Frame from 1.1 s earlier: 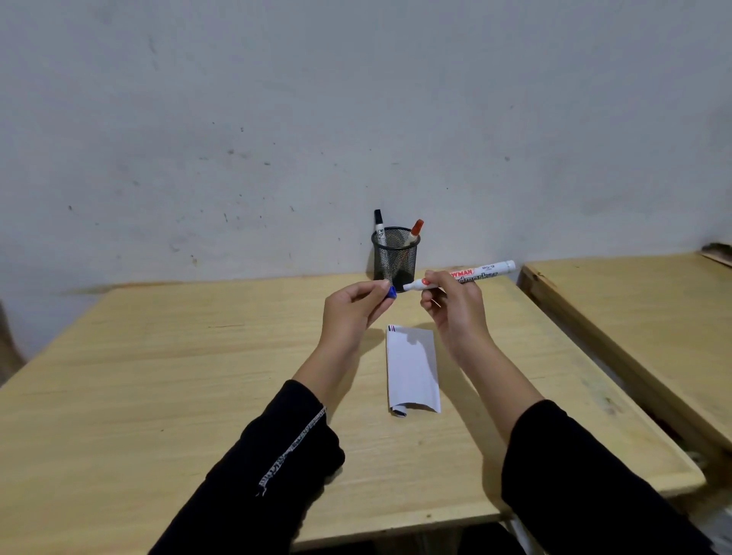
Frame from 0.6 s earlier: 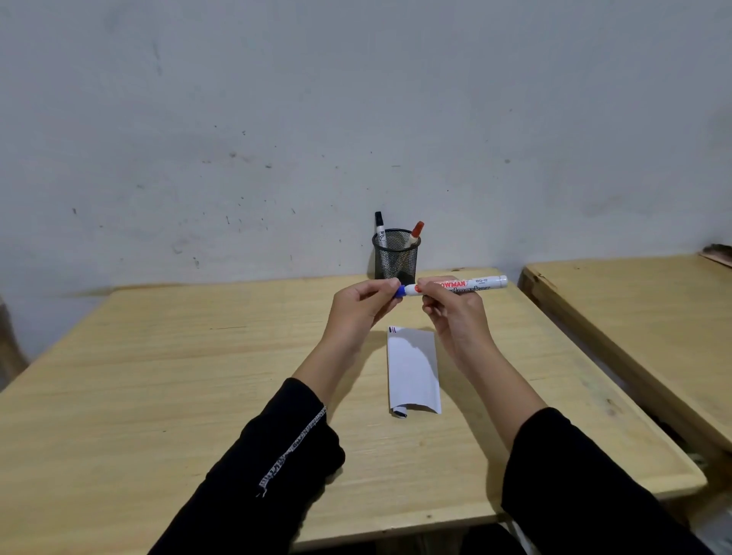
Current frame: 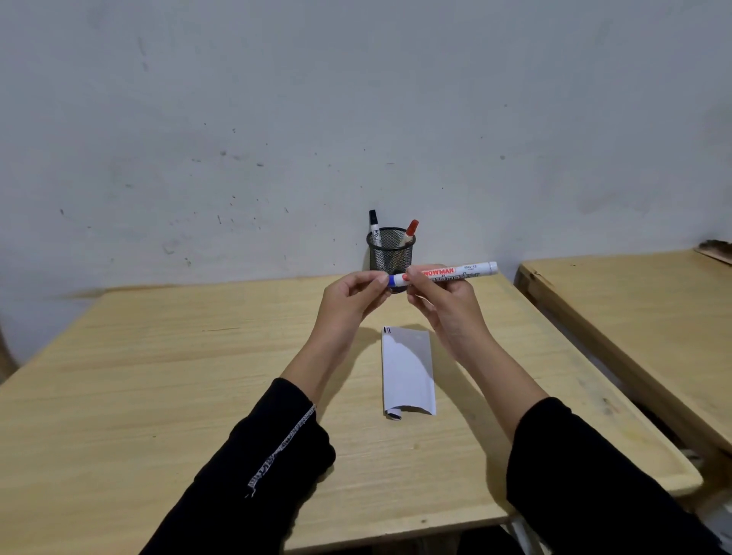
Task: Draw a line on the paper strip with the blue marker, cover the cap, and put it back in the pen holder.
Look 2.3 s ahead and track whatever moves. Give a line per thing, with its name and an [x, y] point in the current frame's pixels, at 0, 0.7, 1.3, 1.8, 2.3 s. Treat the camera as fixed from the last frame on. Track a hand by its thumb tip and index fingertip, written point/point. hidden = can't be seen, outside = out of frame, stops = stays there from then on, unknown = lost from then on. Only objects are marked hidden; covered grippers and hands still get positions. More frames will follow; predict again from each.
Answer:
white-barreled blue marker: [443, 274] [400, 273] [465, 204] [422, 218] [404, 237]
blue marker cap: [389, 280] [389, 227] [500, 184] [446, 196] [417, 217]
left hand: [385, 278]/[388, 276] [393, 227]/[391, 213] [397, 269]/[362, 248] [409, 265]/[384, 241] [409, 265]/[384, 242]
right hand: [409, 271]/[410, 272] [404, 297]/[399, 280] [446, 212]/[464, 197] [420, 211]/[425, 206] [407, 230]/[406, 225]

